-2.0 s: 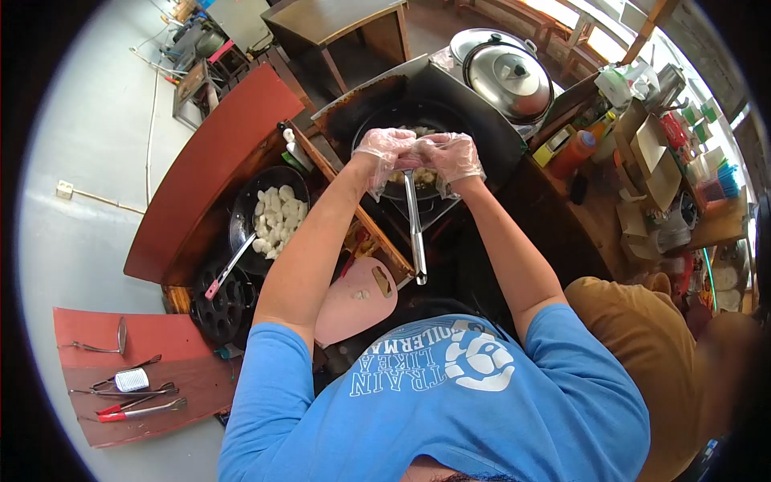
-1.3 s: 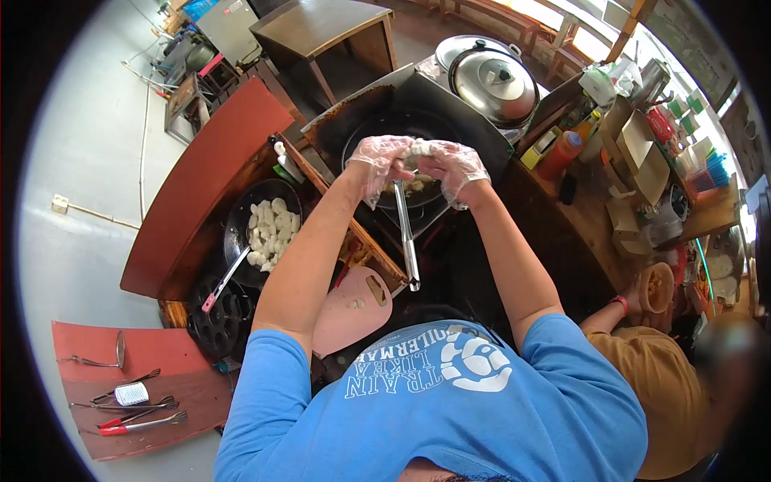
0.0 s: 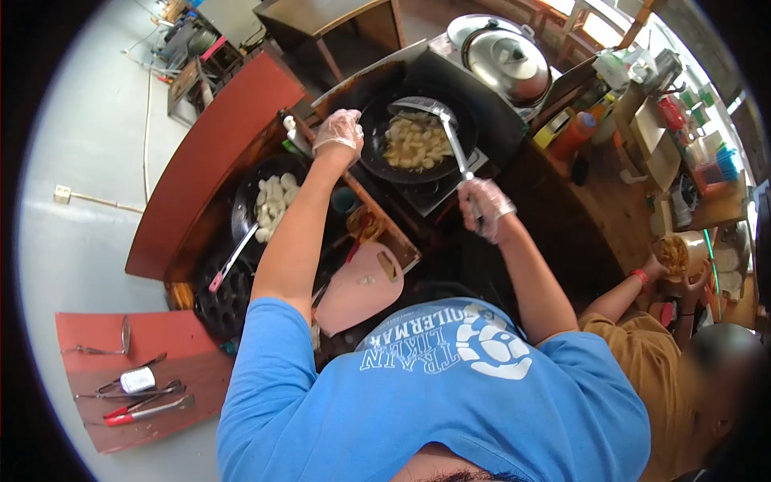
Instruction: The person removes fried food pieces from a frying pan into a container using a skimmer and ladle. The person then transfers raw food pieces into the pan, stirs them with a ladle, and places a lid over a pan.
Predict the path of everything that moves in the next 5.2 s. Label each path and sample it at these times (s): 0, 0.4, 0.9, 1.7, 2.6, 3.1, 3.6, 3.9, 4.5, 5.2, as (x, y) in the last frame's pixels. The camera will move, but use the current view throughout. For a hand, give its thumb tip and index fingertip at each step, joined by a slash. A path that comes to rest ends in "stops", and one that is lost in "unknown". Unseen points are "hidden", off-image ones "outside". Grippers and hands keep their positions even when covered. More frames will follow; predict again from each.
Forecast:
metal mesh skimmer: (453, 139) (421, 154) (406, 170) (408, 172) (420, 165) (424, 165) (425, 163) (428, 162) (451, 158) (477, 126)
metal ladle with pink handle: (239, 249) (234, 254) (229, 260) (205, 257) (222, 233) (217, 231) (219, 233) (223, 236) (213, 231) (373, 144)
left hand: (359, 121)/(358, 111) (233, 273)/(218, 264) (219, 278)/(217, 276) (199, 256)/(203, 261) (219, 236)/(222, 245) (213, 242)/(214, 253) (218, 247)/(219, 256) (222, 252)/(222, 253) (215, 262)/(210, 248) (363, 149)/(362, 153)
right hand: (461, 185)/(466, 193) (442, 188)/(450, 199) (429, 207)/(436, 214) (436, 208)/(443, 216) (442, 196)/(449, 205) (447, 199)/(455, 208) (450, 202)/(458, 207) (454, 203)/(461, 210) (469, 196)/(474, 206) (481, 170)/(485, 181)

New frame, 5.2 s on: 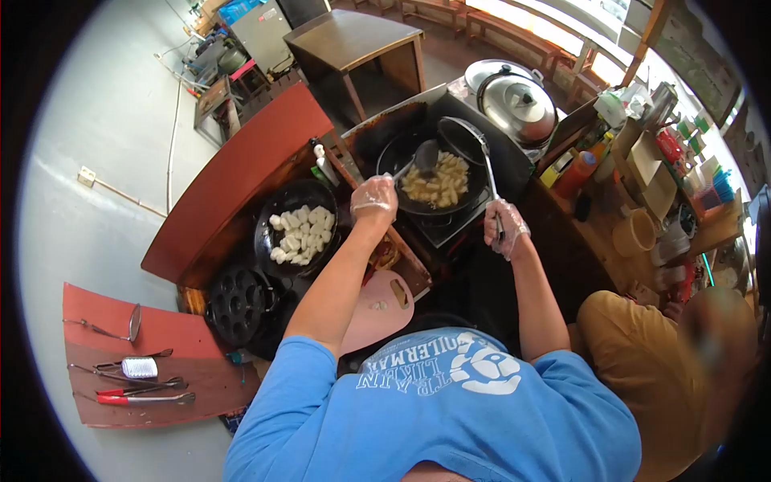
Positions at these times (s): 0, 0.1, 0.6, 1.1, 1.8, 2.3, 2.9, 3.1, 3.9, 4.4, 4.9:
metal mesh skimmer: (488, 163) (484, 163) (476, 145) (474, 166) (493, 181) (508, 184) (508, 188) (509, 185) (501, 179) (505, 185) (505, 187)
metal ladle with pink handle: (399, 175) (404, 171) (393, 159) (368, 170) (401, 194) (400, 181) (399, 198) (399, 197) (400, 190) (401, 190) (416, 189)
left hand: (388, 179)/(386, 183) (394, 182)/(393, 187) (388, 164)/(385, 173) (361, 175)/(360, 182) (381, 199)/(375, 200) (378, 203)/(377, 193) (381, 233)/(379, 215) (383, 234)/(380, 214) (387, 232)/(383, 210) (385, 231)/(381, 210) (398, 206)/(395, 206)
right hand: (490, 203)/(493, 212) (487, 202)/(491, 211) (489, 184)/(496, 194) (495, 193)/(503, 202) (502, 208)/(510, 217) (513, 219)/(516, 229) (516, 232)/(522, 245) (519, 231)/(526, 243) (503, 219)/(505, 228) (509, 225)/(511, 236) (511, 227)/(517, 241)

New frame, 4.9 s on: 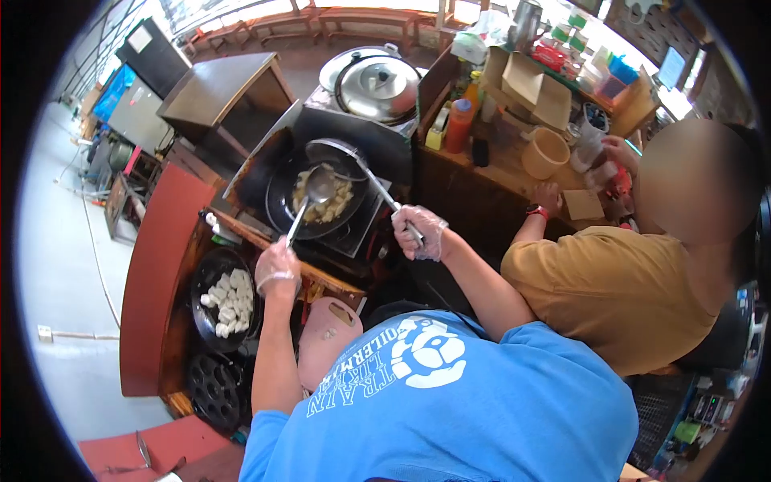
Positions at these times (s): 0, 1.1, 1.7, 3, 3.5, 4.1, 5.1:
metal mesh skimmer: (372, 180) (341, 191) (345, 193) (305, 257) (322, 243) (338, 233) (341, 211)
metal ladle with pink handle: (298, 219) (296, 229) (292, 226) (225, 313) (206, 331) (219, 343) (219, 344)
left hand: (288, 243)/(287, 244) (275, 247)/(277, 248) (272, 261)/(274, 266) (209, 360)/(215, 365) (199, 371)/(202, 370) (207, 383)/(201, 383) (324, 331)/(321, 328)
right hand: (396, 215)/(408, 225) (380, 204)/(392, 209) (389, 215)/(401, 226) (341, 283)/(348, 294) (360, 273)/(370, 282) (369, 264)/(384, 274) (371, 243)/(381, 252)

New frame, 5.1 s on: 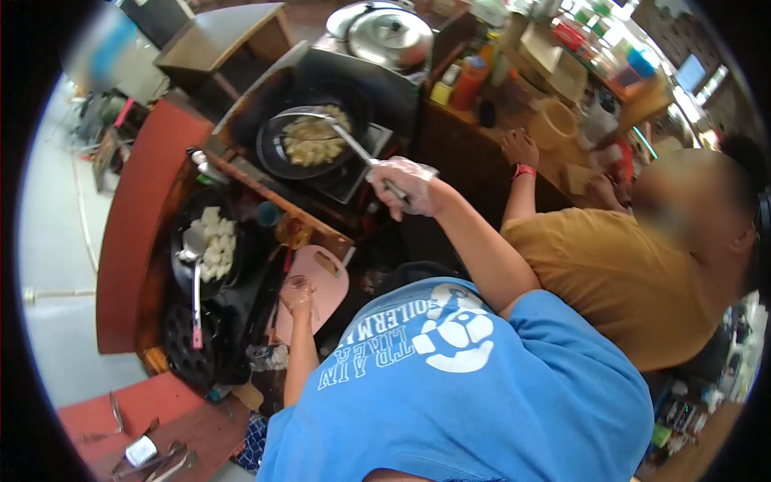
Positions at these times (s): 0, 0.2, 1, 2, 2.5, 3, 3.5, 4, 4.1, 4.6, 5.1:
metal mesh skimmer: (345, 135) (342, 126) (328, 123) (323, 135) (316, 144) (319, 136) (321, 123) (321, 121) (324, 118) (333, 115) (343, 111)
metal ladle with pink handle: (196, 290) (196, 290) (196, 290) (196, 290) (198, 283) (169, 290) (198, 230) (272, 168) (264, 164) (283, 160) (264, 152)
left hand: (307, 280)/(305, 276) (274, 260)/(267, 256) (245, 199)/(243, 189) (222, 237)/(212, 228) (199, 312)/(197, 317) (174, 333)/(166, 324) (193, 281)/(185, 264) (259, 193)/(258, 189) (255, 189)/(253, 185) (269, 184)/(267, 182) (246, 182)/(248, 180)
right hand: (373, 173)/(383, 184) (370, 162)/(379, 176) (372, 168)/(384, 179) (362, 169)/(371, 177) (347, 162)/(357, 172) (368, 147)/(378, 160) (377, 146)/(388, 157) (379, 145)/(392, 158) (381, 144)/(394, 157) (390, 142)/(402, 154) (399, 139)/(411, 152)

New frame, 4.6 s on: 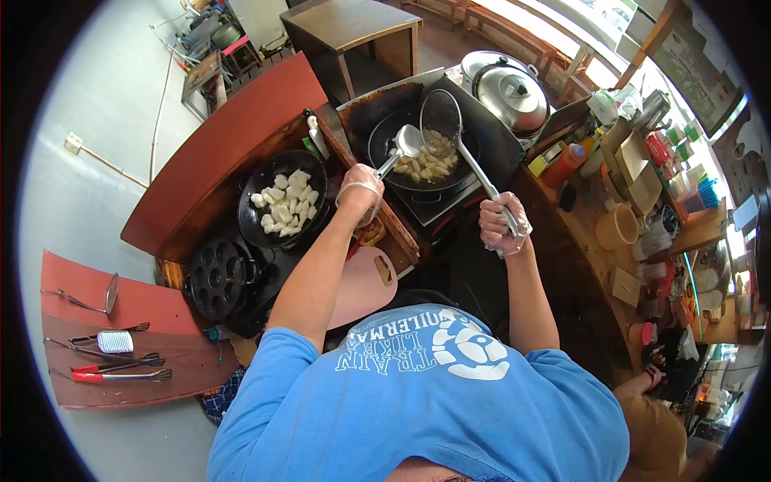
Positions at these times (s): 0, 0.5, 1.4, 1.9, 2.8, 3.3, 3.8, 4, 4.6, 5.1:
metal mesh skimmer: (464, 151) (472, 152) (449, 152) (459, 166) (444, 165) (438, 172) (435, 170) (436, 171) (440, 171) (434, 157)
metal ladle with pink handle: (388, 164) (381, 149) (348, 163) (348, 182) (267, 194) (232, 244) (253, 246) (273, 234) (251, 226) (250, 213)
left hand: (374, 179)/(372, 176) (363, 168)/(364, 167) (333, 198)/(334, 179) (330, 218)/(329, 202) (255, 258)/(269, 240) (227, 264)/(229, 271) (238, 263)/(241, 258) (263, 253)/(263, 245) (241, 248)/(237, 236) (241, 224)/(241, 236)
right hand: (500, 194)/(505, 208) (507, 195)/(512, 209) (488, 196)/(495, 212) (491, 205)/(497, 220) (496, 212)/(494, 226) (476, 206)/(480, 220) (459, 214)/(464, 224) (461, 214)/(466, 223) stops

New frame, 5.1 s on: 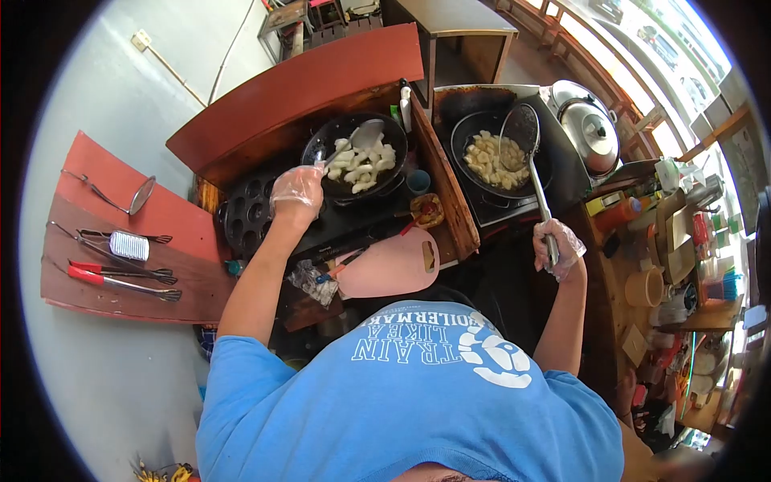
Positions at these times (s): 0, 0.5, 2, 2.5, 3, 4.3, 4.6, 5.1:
metal mesh skimmer: (532, 167) (502, 149) (380, 150) (386, 160) stops
metal ladle with pink handle: (334, 157) (293, 160) (299, 185) (316, 183) (308, 169) (301, 171) (314, 187) (289, 168)
left hand: (323, 164)/(314, 177) (279, 168)/(278, 181) (279, 193)/(276, 203) (303, 197)/(296, 211) (293, 186)/(293, 189) (273, 189)/(276, 186) (291, 199)/(287, 198) (269, 173)/(261, 182)
right hand: (543, 222)/(543, 235) (499, 203)/(504, 213) (387, 189)/(394, 193) (399, 197)/(403, 202) (403, 196)/(408, 203) (396, 206)/(403, 214) (396, 203)/(401, 213) (399, 199)/(404, 210)

